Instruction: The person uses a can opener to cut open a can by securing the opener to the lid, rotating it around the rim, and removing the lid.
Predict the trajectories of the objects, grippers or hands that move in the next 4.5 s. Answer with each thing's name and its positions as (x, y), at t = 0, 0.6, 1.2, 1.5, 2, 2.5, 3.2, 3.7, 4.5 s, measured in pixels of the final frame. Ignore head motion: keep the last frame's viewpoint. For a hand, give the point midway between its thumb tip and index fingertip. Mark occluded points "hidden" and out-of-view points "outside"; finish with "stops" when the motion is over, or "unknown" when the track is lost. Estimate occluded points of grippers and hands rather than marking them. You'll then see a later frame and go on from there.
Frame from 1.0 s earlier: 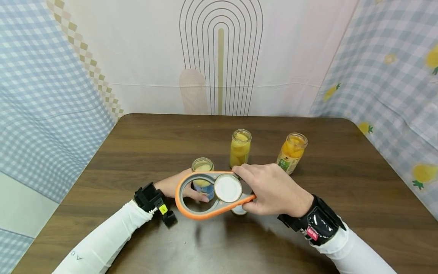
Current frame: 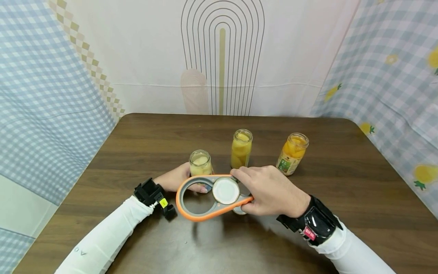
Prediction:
glass fruit jar with blue label: (201, 170) (201, 165) (200, 161) (199, 158) (197, 155) (197, 153) (196, 150) stops
left hand: (211, 186) (212, 177) (211, 172) (210, 169) (208, 164) (206, 157) (203, 154) (203, 155) (200, 154)

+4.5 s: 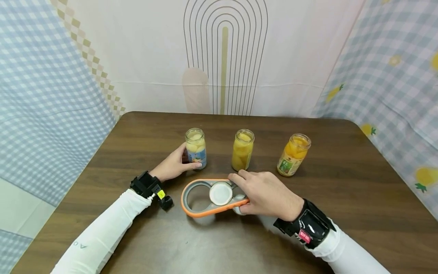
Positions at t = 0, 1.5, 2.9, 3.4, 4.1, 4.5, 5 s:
orange and grey jar opener: (213, 198) (208, 199) (205, 199) (204, 199) (205, 197) stops
round white jar lid with gold rim: (220, 193) (213, 195) (206, 197) (205, 196) (206, 194) (204, 193) (200, 192)
left hand: (201, 154) (191, 152) (187, 152) stops
right hand: (236, 191) (228, 196) (227, 207) (227, 207) (225, 206) (224, 207) (218, 207)

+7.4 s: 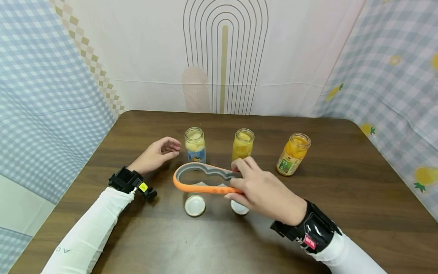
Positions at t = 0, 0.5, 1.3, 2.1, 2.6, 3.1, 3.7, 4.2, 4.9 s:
orange and grey jar opener: (209, 180) (218, 185) (244, 189) (268, 183) (278, 180) (294, 181) (309, 177) (322, 177) (330, 169)
right hand: (231, 194) (239, 187) (264, 185) (291, 185) (302, 182) (311, 180) (323, 173) (337, 173) (348, 171)

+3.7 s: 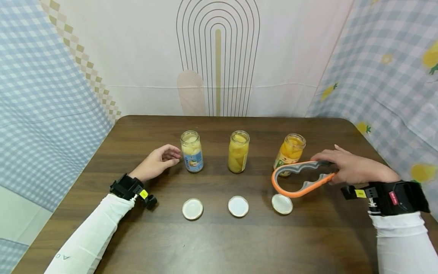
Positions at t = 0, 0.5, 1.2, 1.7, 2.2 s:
orange and grey jar opener: (305, 177) (318, 176) (327, 169) (324, 164) hidden
right hand: (319, 173) (333, 172) (344, 170) (345, 169) unknown

